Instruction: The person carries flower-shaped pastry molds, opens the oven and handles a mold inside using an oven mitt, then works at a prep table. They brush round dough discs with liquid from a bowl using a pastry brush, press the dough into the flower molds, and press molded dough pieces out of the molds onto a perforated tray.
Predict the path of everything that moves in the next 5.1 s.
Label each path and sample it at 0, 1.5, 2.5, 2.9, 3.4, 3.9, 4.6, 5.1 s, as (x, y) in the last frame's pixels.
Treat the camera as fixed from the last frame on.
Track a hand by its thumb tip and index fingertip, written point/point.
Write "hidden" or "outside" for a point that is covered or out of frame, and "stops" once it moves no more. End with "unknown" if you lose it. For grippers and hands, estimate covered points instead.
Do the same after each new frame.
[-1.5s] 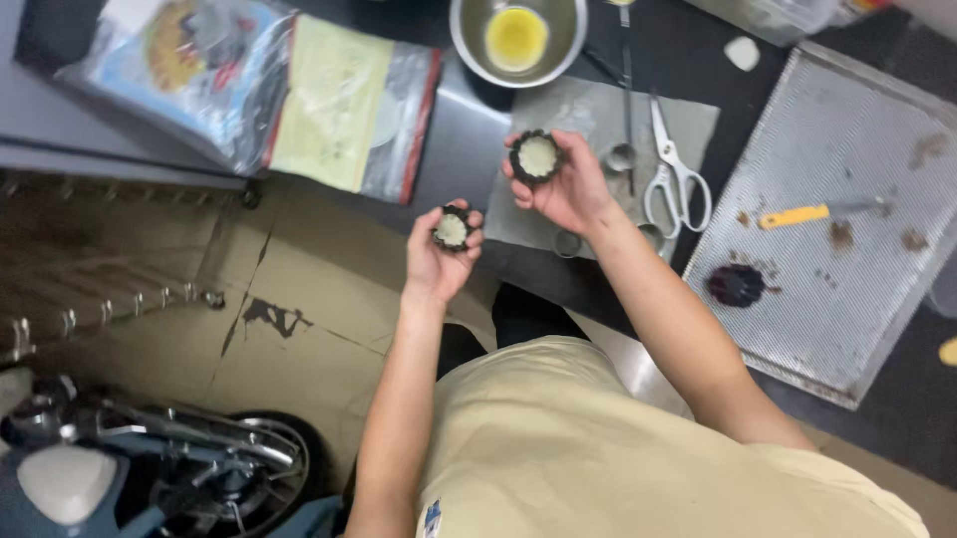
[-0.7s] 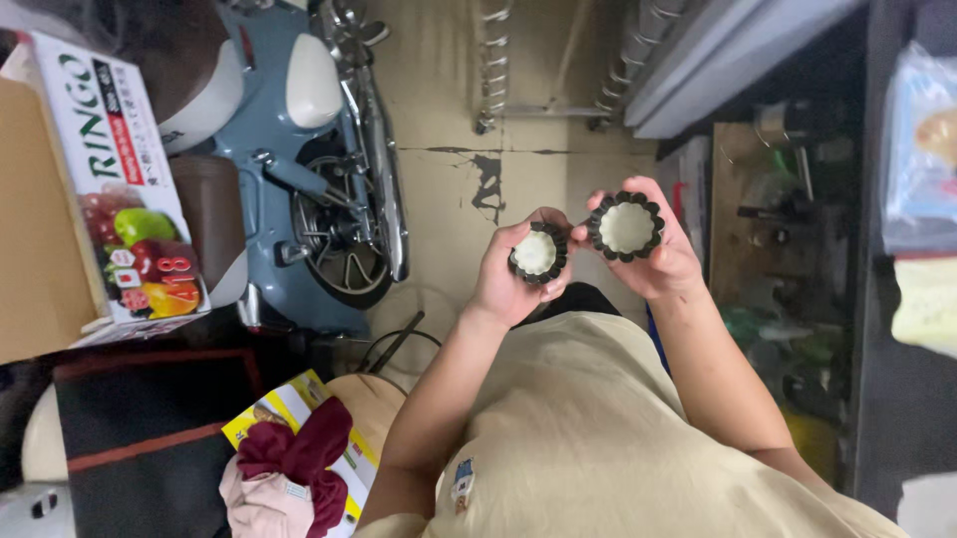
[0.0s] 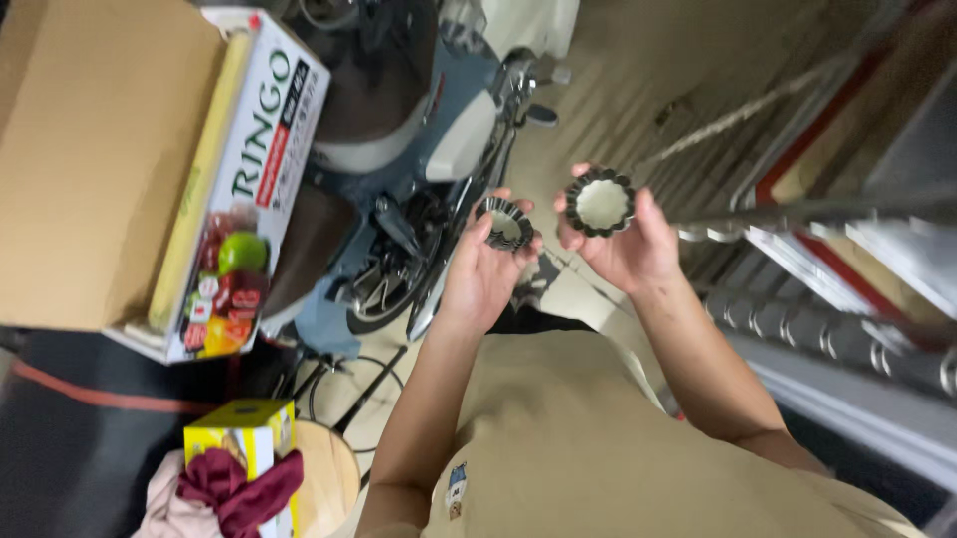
dark fluted mold with pale interior: (504, 226) outside outside outside outside outside outside outside
dark fluted pastry mold: (600, 203) outside outside outside outside outside outside outside
left hand: (487, 220)/(506, 192) outside outside outside outside outside outside outside
right hand: (644, 198)/(578, 169) outside outside outside outside outside outside outside

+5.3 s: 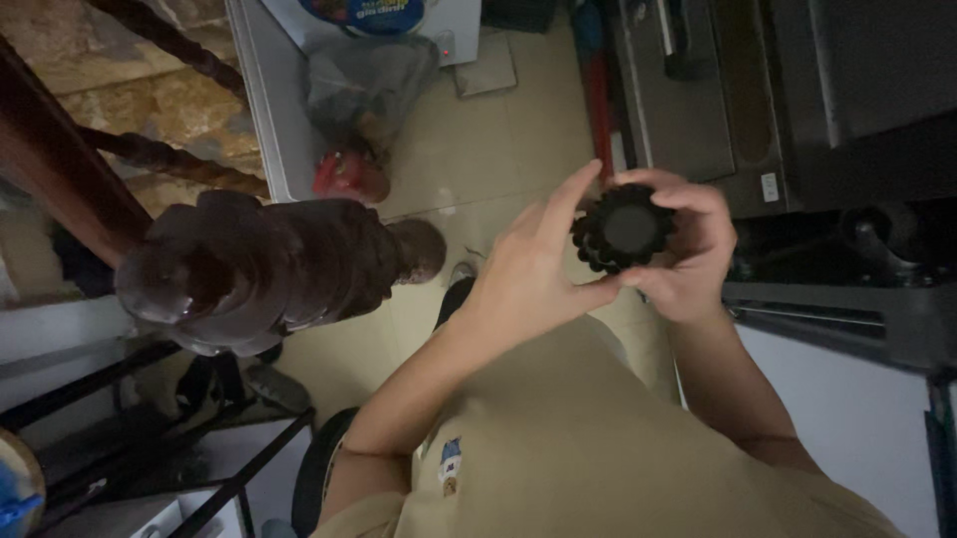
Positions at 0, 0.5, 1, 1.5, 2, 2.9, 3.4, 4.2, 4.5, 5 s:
dark fluted mold with pale interior: (592, 244) (570, 234) (555, 231) (554, 230) (547, 236) (543, 207) (546, 189) (641, 49) outside outside
dark fluted pastry mold: (628, 227) (588, 218) (587, 215) (601, 215) (571, 221) (558, 199) (576, 170) (703, 6) outside outside
left hand: (614, 288)/(592, 163) (585, 275)/(568, 162) (565, 271)/(557, 179) (560, 274)/(556, 181) (560, 278)/(546, 189) (539, 230)/(549, 176) (537, 197)/(559, 165) (625, 47)/(652, 32) outside outside
right hand: (619, 281)/(656, 196) (595, 262)/(625, 197) (607, 249)/(621, 213) (604, 257)/(628, 211) (575, 265)/(599, 206) (547, 248)/(554, 162) (575, 210)/(569, 137) (698, 50)/outside outside outside

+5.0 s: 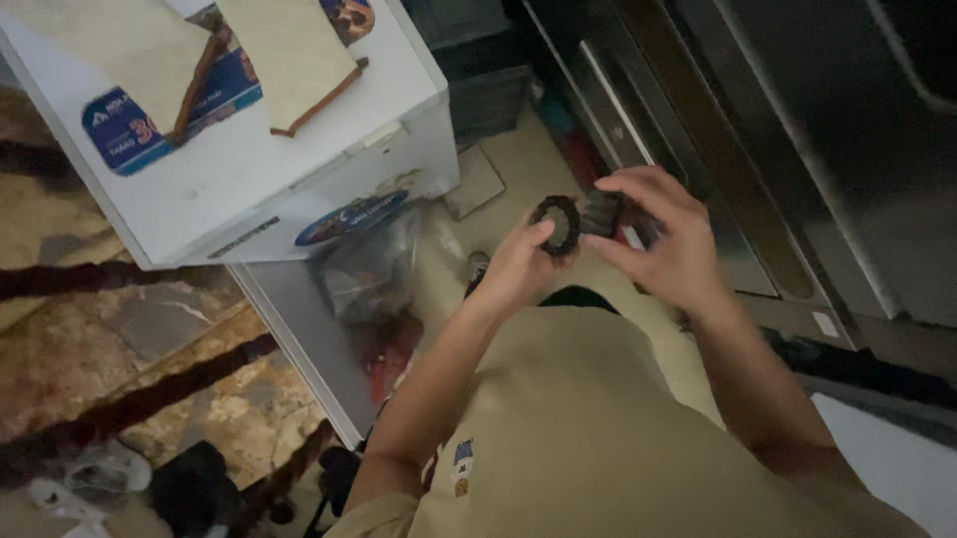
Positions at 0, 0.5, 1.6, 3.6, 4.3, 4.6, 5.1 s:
dark fluted mold with pale interior: (555, 226) (569, 173) (665, 84) hidden (577, 106) (560, 113) (529, 119)
dark fluted pastry mold: (601, 214) (634, 151) (746, 65) (714, 222) (774, 258) (775, 223) (788, 197)
steel oven door with window: (882, 105) (882, 105) (882, 105) hidden (720, 88) (706, 97) (721, 86)
left hand: (547, 217)/(567, 204) (587, 193)/(581, 142) (667, 80)/(697, 78) unknown
right hand: (589, 242)/(600, 184) (644, 166)/(647, 117) (784, 73)/(761, 59) (754, 220)/(704, 212) (833, 288)/(790, 238) (840, 242)/(791, 200) (838, 210)/(789, 182)

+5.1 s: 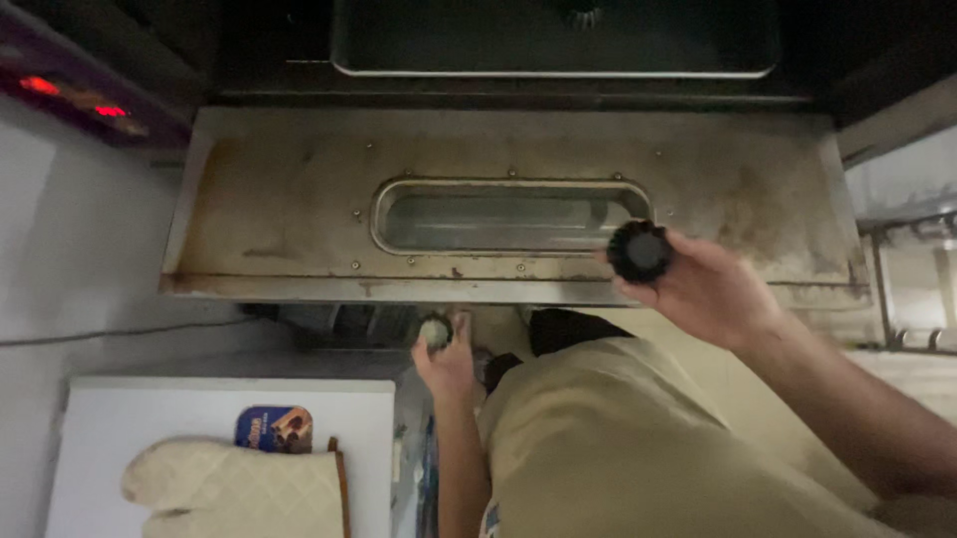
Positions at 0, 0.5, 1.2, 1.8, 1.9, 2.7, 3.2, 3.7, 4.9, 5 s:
dark fluted mold with pale interior: (435, 332) (437, 386) (473, 394) (480, 407) (478, 411) hidden hidden hidden hidden hidden
dark fluted pastry mold: (639, 251) (586, 279) (608, 235) (682, 2) outside hidden hidden hidden (693, 2) (693, 2)
yellow patterned oven mitt: hidden hidden hidden hidden hidden hidden outside hidden (670, 203) (664, 189)
left hand: (422, 335)/(434, 318) (421, 387)/(443, 370) (464, 405)/(486, 372) (478, 415)/(489, 382) (477, 416)/(487, 383) outside outside (687, 12)/(650, 18) (696, 243)/(685, 236) (720, 262)/(719, 257)
right hand: (673, 238)/(625, 236) (610, 267)/(562, 269) (630, 231)/(594, 221) (646, 14)/outside outside (937, 258)/(903, 239) outside outside (744, 275)/(695, 244) (704, 234)/(666, 213)

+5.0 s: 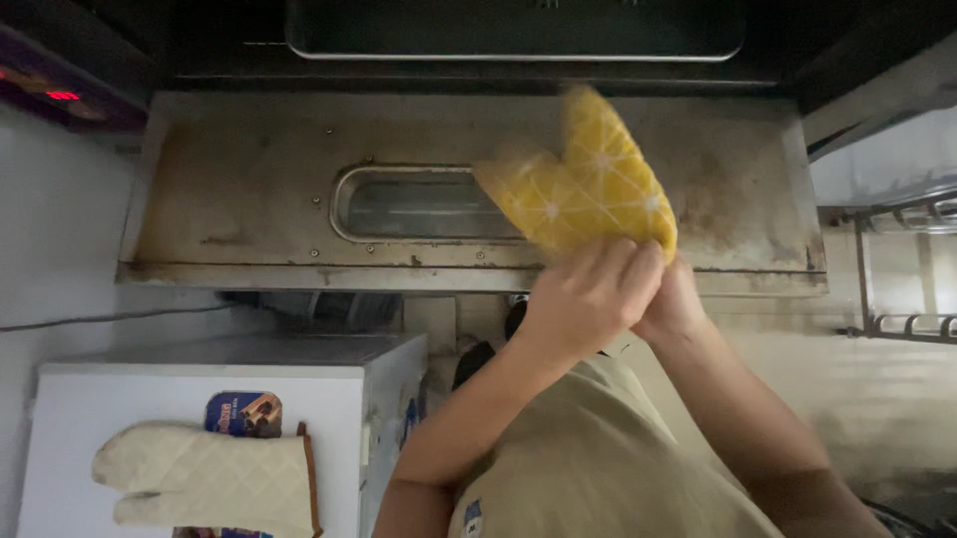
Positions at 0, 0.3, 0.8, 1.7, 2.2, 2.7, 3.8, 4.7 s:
yellow patterned oven mitt: (586, 187) (594, 148) outside outside outside outside (508, 3) outside
left hand: (640, 259)/(638, 254) (635, 257)/(635, 252) (565, 277)/(564, 257) (498, 323)/(496, 315) (494, 341)/(493, 331) (494, 338)/(498, 330) (505, 340)/(505, 333) (501, 345)/(501, 338)
right hand: (634, 229)/(602, 208) (597, 127)/(574, 97) outside outside outside (500, 8)/outside (504, 45)/(480, 6) (488, 21)/(497, 4)

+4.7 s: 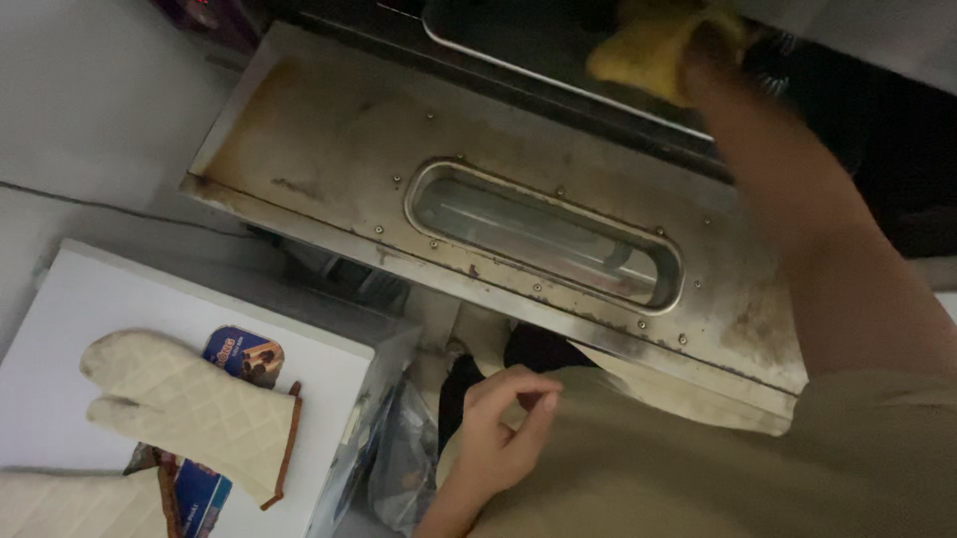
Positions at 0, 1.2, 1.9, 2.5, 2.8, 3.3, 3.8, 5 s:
steel oven door with window: (541, 230) (541, 230) (541, 230) (541, 230) (541, 230) (541, 230) (548, 228) outside
dark baking tray: (598, 45) (598, 45) (598, 45) (598, 45) (598, 45) (598, 45) (675, 39) hidden
yellow patterned oven mitt: (658, 51) (705, 39) (752, 117) (721, 81) (720, 68) (758, 92) (733, 146) outside
left hand: (554, 393)/(556, 386) (516, 372)/(514, 362) (542, 379)/(541, 372) (563, 381)/(564, 374) (542, 391)/(543, 384) (495, 391)/(497, 383) (454, 328)/(476, 314) unknown
right hand: (639, 70)/(652, 57) outside (689, 107)/(694, 65) (681, 99)/(682, 71) (684, 89)/(698, 82) (692, 90)/(705, 82) (692, 142)/(685, 127) outside

